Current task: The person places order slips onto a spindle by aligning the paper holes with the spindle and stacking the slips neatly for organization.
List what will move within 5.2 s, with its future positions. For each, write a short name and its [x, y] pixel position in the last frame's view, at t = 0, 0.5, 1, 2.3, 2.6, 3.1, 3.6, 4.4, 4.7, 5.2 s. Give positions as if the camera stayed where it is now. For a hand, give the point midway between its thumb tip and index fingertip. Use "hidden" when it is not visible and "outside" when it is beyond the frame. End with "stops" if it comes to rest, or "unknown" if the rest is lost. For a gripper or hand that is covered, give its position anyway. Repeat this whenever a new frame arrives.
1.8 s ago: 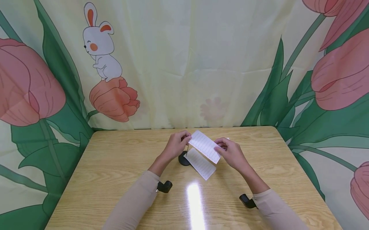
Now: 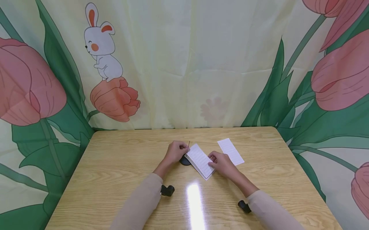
white lined order slip: [231, 151] [231, 151] [231, 151] [230, 152] [231, 152] [230, 152] [232, 151] [235, 149] [238, 146] [241, 138]
left hand: [191, 150] [190, 153] [189, 152] [188, 157] [189, 158] [188, 158] [189, 158] [187, 153] [185, 148] [184, 140]
right hand: [211, 162] [210, 164] [211, 163] [241, 157] [243, 158] [243, 159] [243, 158] [248, 152] [250, 148] [253, 141]

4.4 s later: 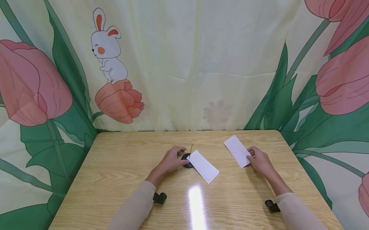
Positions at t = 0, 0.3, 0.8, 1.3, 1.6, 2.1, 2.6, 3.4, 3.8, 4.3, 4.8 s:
white lined order slip: [238, 151] [241, 149] [244, 140] [238, 135] [234, 133] [228, 132] [220, 133] [210, 142] [209, 145] [209, 147] [209, 148]
left hand: [190, 155] [188, 151] [187, 143] [193, 134] [198, 129] [206, 124] [206, 125] [197, 134] [196, 137] [196, 140] [197, 141]
right hand: [251, 155] [253, 152] [257, 144] [253, 137] [249, 136] [242, 134] [234, 134] [223, 144] [222, 147] stops

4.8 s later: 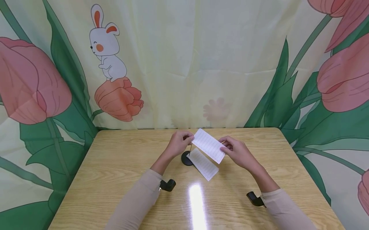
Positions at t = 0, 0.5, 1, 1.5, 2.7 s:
white lined order slip: [209, 146] [209, 148] [208, 149] [207, 152] [203, 163]
left hand: [196, 139] [196, 139] [196, 141] [195, 143] [192, 153]
right hand: [222, 146] [221, 148] [221, 150] [219, 155] [214, 166]

